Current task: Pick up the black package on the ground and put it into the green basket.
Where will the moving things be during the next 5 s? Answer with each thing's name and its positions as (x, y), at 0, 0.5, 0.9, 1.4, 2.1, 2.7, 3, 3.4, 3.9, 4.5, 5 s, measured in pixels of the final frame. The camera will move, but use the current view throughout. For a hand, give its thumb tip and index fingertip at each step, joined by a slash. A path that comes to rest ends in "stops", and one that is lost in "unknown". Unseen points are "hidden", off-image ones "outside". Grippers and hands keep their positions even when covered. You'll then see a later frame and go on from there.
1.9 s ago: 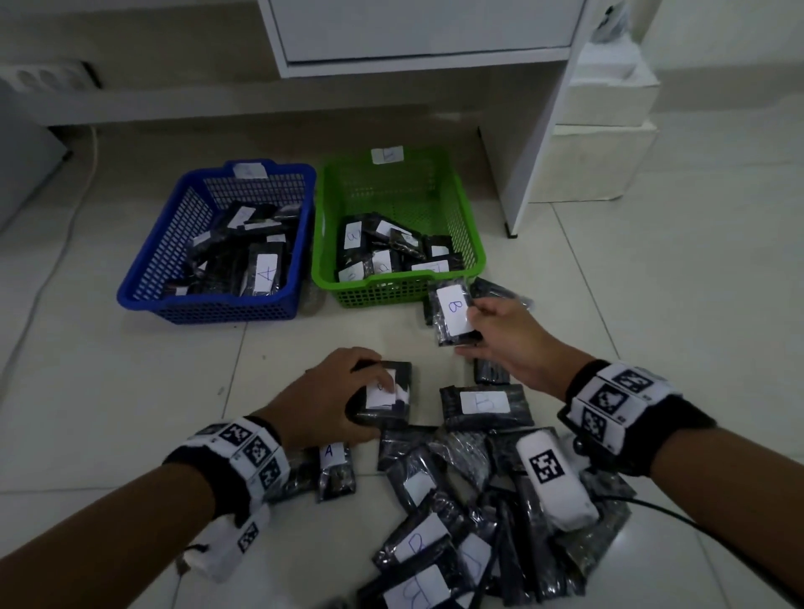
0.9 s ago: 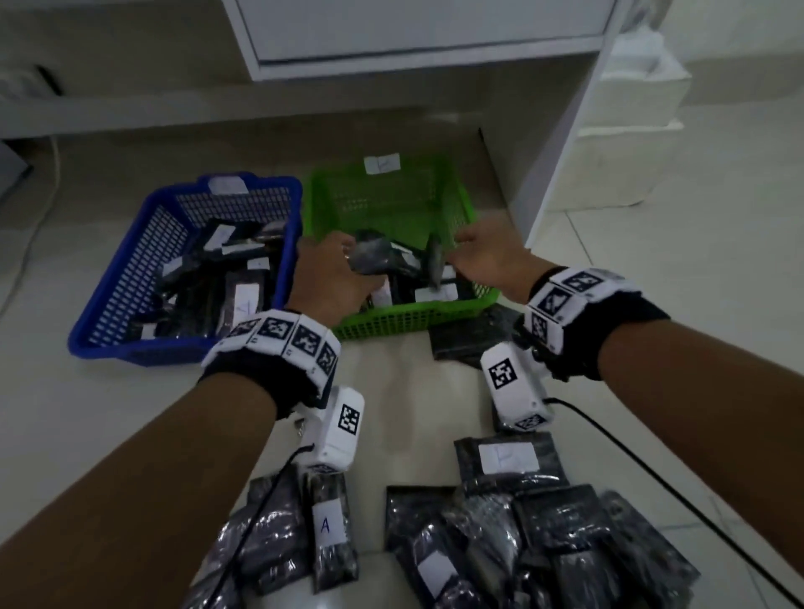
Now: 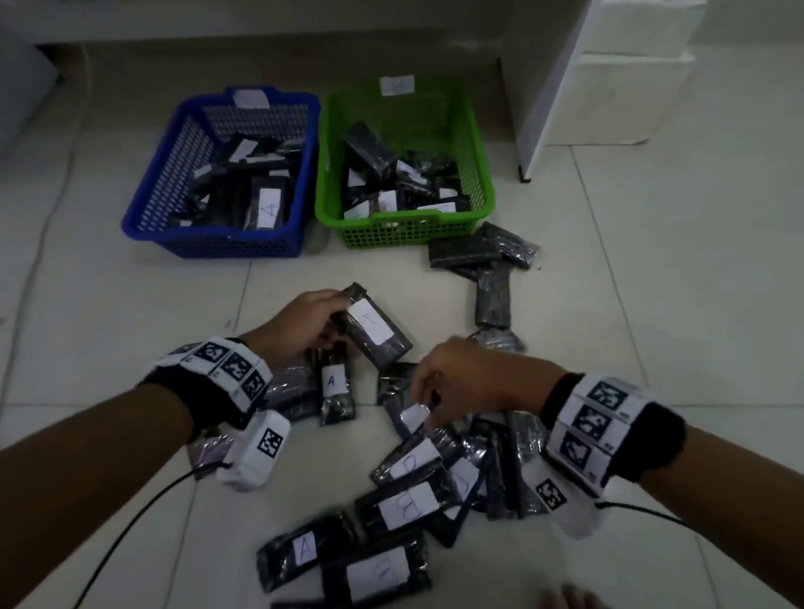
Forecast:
black package with white label: (373, 325) (361, 258) (368, 145) (383, 193) (390, 199) stops
black package labelled B: (412, 412) (421, 353) (426, 175) (438, 200) (446, 189) stops
black package labelled B: (415, 460) (415, 460) (415, 460) (415, 460) (427, 418) (446, 154) (425, 133) (434, 146) stops
black package labelled B: (406, 505) (406, 505) (406, 505) (406, 505) (409, 481) (366, 154) (387, 117) hidden hidden hidden hidden
narrow black package labelled A: (334, 385) (334, 385) (334, 385) (334, 385) (334, 385) (334, 385) (334, 385) (334, 385) (337, 386) (331, 284) (226, 129)
black package labelled B: (396, 379) (396, 379) (396, 379) (396, 379) (396, 379) (396, 379) (396, 379) (396, 379) (403, 372) (403, 286) (398, 236)
left hand: (347, 302)/(355, 312) (325, 248)/(331, 257) (350, 155)/(347, 147) (350, 199)/(352, 183) (401, 497)/(388, 475) (343, 144)/(351, 132) (363, 113)/(357, 78) (367, 259)/(367, 256) (345, 427)/(336, 350) (309, 289)/(302, 290) (212, 157)/(217, 137)
right hand: (427, 431)/(419, 408) (426, 358)/(432, 338) (436, 170)/(439, 167) (444, 205)/(430, 199) (413, 389)/(413, 369) (473, 142)/(485, 143) (445, 119)/(446, 127) (429, 279)/(426, 268) (419, 395)/(408, 357) (415, 296)/(402, 291) (410, 237)/(399, 234)

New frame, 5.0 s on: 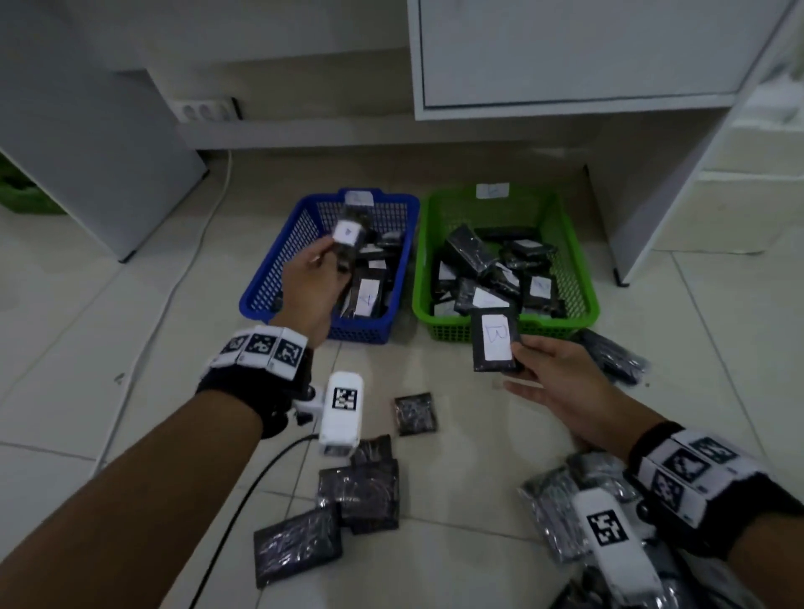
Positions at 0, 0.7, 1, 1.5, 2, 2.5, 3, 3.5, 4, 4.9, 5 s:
black package labelled B: (495, 339) (527, 266) (527, 266) (527, 266) (527, 266) (527, 266) (527, 266) hidden hidden hidden hidden
black package labelled A: (358, 491) (358, 491) (366, 495) (364, 483) (459, 452) (443, 458) (349, 239) (359, 251) stops
shiny wrapped package labelled B: (557, 509) (557, 509) (557, 509) (539, 494) (521, 479) (524, 477) (506, 323) (520, 251) (526, 274) stops
black package labelled B: outside outside outside outside outside outside outside outside outside (520, 493) (523, 478)
left hand: (334, 258)/(340, 241) (420, 376)/(423, 370) (393, 509)/(370, 437) (395, 507)/(402, 476) (442, 492)/(448, 480) (429, 496)/(419, 459) (329, 251)/(330, 248) (400, 363)/(399, 349) outside/(461, 580) outside outside
right hand: (514, 346)/(501, 341) (521, 306)/(515, 287) (537, 489)/(546, 466) (539, 549)/(535, 484) (542, 472)/(525, 459) (539, 482)/(533, 443) (525, 317)/(530, 309) (525, 270)/(534, 241) (565, 548)/(554, 524) (529, 510)/(541, 489) (532, 492)/(539, 468)

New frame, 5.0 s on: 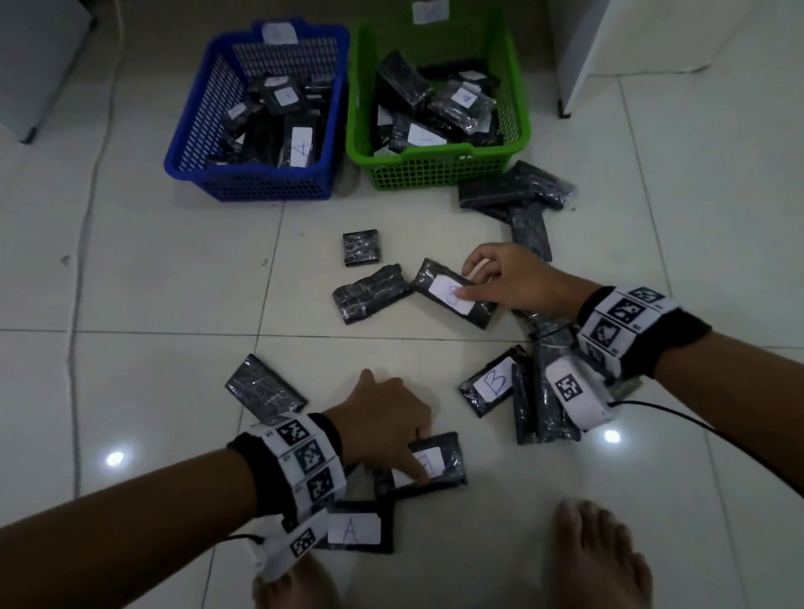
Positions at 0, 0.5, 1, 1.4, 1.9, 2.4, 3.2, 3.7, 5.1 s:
black package labelled B: (454, 294) (494, 141) (452, 24) hidden hidden hidden hidden hidden hidden
wide black package labelled B: (421, 466) (411, 203) (395, 24) hidden hidden hidden hidden hidden hidden
black package labelled B: (494, 380) (494, 380) (494, 380) (494, 380) (480, 366) (481, 366) (449, 68) (444, 71) (453, 88)
black package labelled A: (344, 454) (344, 454) (344, 454) (344, 454) (344, 454) (343, 460) (275, 95) (297, 136) hidden
flat black package labelled A: (353, 527) (353, 527) (353, 527) (353, 527) (353, 527) (353, 527) hidden hidden (320, 400)
glossy black package: (265, 388) (265, 388) (265, 388) (265, 388) (265, 388) (265, 388) (265, 388) (265, 388) (262, 322)
left hand: (433, 484)/(419, 441) (408, 176)/(418, 174) (391, 18)/(391, 15) (386, 77)/(392, 76) (389, 425)/(362, 390) (365, 440)/(337, 424) (258, 90)/(272, 113) (273, 119)/(269, 108) (249, 347)/(245, 329)
right hand: (455, 296)/(464, 279) (505, 136)/(507, 128) (463, 11)/(458, 17) (468, 120)/(469, 110) (477, 368)/(468, 340) (488, 375)/(480, 352) (465, 70)/(488, 51) (461, 62)/(454, 58) (335, 370)/(335, 352)

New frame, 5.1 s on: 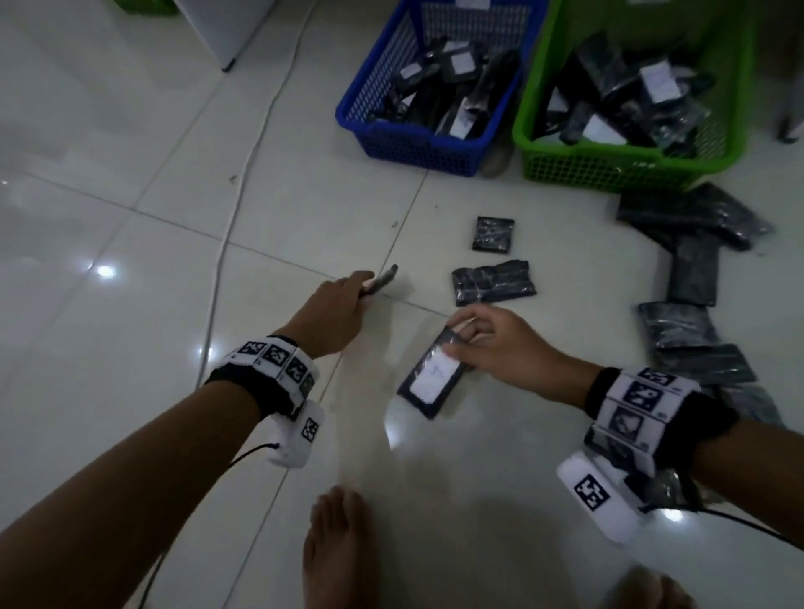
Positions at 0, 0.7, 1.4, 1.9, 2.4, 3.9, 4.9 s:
small square black package: (492, 234) (492, 234) (494, 245) (476, 202) (467, 153) hidden hidden
crumpled black package labelled A: (492, 283) (492, 283) (490, 289) (539, 225) (557, 122) (464, 63) (464, 63)
flat black package labelled A: (435, 373) (469, 78) hidden hidden hidden hidden hidden
glossy black package: (378, 280) (410, 107) hidden hidden hidden hidden hidden
small black package labelled B: (677, 324) (677, 324) (677, 324) hidden hidden hidden (769, 285)
left hand: (366, 300)/(365, 282) (383, 102)/(394, 93) (501, 259)/(512, 225) (461, 187)/(472, 199) (451, 138)/(462, 132) (577, 165)/(585, 158) (655, 258)/(675, 260)
right hand: (445, 348)/(449, 331) (503, 115)/(512, 110) (502, 306)/(494, 271) (564, 231)/(544, 236) (580, 123)/(564, 128) (631, 316)/(667, 292) (803, 275)/(776, 273)

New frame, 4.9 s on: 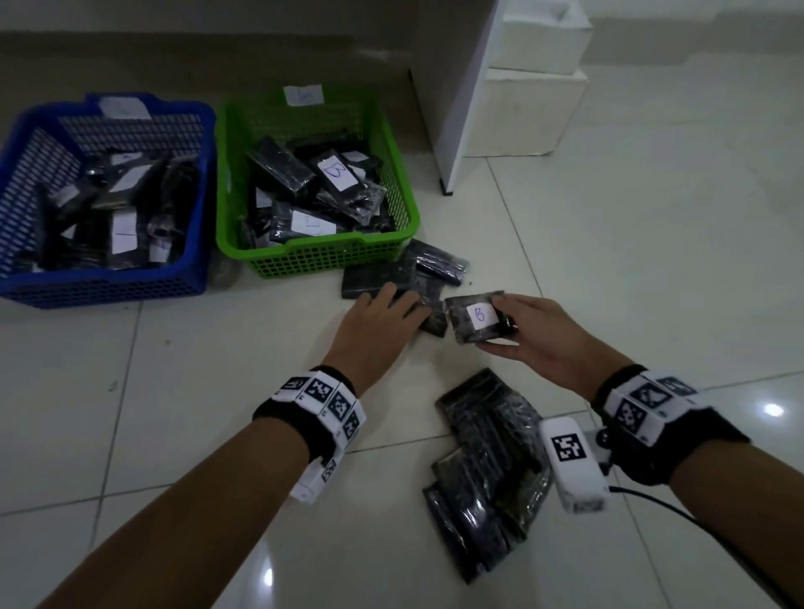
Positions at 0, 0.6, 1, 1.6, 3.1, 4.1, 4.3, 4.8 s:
small black package labelled B: (479, 316) (410, 288) (349, 197) hidden hidden hidden hidden hidden
long black package labelled B: (425, 305) (330, 303) (244, 296) (111, 238) hidden hidden hidden hidden
black package with white label: (470, 500) (470, 500) (470, 500) hidden (485, 509) (318, 275) (286, 180) (287, 75)
black package labelled B: (470, 397) (470, 397) (470, 397) hidden (471, 402) (377, 278) (372, 188) (354, 148)
left hand: (399, 323)/(417, 314) (325, 300)/(326, 286) (231, 312)/(234, 277) (110, 265)/(107, 233) (460, 544)/(496, 500) (290, 281)/(292, 272) (258, 194)/(259, 174) (292, 110)/(289, 91)
right hand: (493, 303)/(478, 306) (434, 276)/(424, 280) (364, 201)/(372, 205) (325, 270)/(326, 231) (491, 438)/(467, 387) (385, 282)/(381, 285) (378, 187)/(382, 189) (372, 153)/(372, 152)

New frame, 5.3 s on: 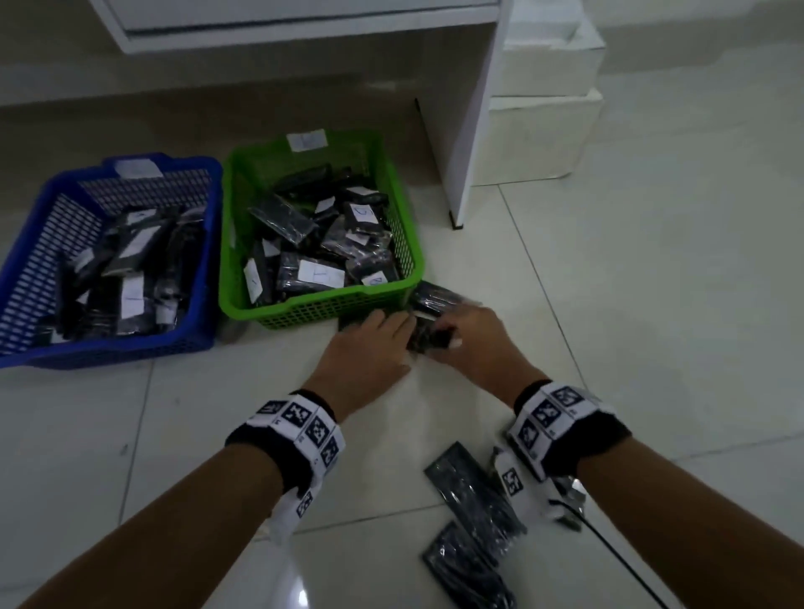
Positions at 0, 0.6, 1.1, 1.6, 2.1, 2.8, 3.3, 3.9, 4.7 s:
black package labelled B: (371, 321) (334, 323) (295, 290) (259, 183) (311, 197) hidden hidden hidden hidden
black package with barcode label B: (431, 335) (415, 331) (402, 333) (353, 195) (360, 212) (374, 220) (374, 220) (374, 220) hidden
shiny black package labelled B: (440, 300) (440, 300) (440, 300) (440, 300) (440, 300) (455, 314) (439, 315) (456, 303) (348, 191)
long black package labelled B: (475, 499) (475, 499) (475, 499) (475, 499) (475, 499) (474, 494) (362, 372) (334, 326) (251, 157)
left hand: (405, 368)/(404, 324) (311, 312)/(331, 304) (263, 286)/(264, 266) (229, 182)/(231, 171) (295, 208)/(296, 196) (426, 510)/(461, 470) (316, 393)/(328, 404) (285, 361)/(305, 370) (211, 176)/(230, 200)
right hand: (431, 358)/(435, 340) (444, 322)/(443, 343) (435, 330)/(422, 347) (375, 194)/(372, 206) (363, 218)/(361, 216) (480, 342)/(481, 328) (439, 352)/(454, 313) (478, 330)/(454, 324) (365, 190)/(359, 196)

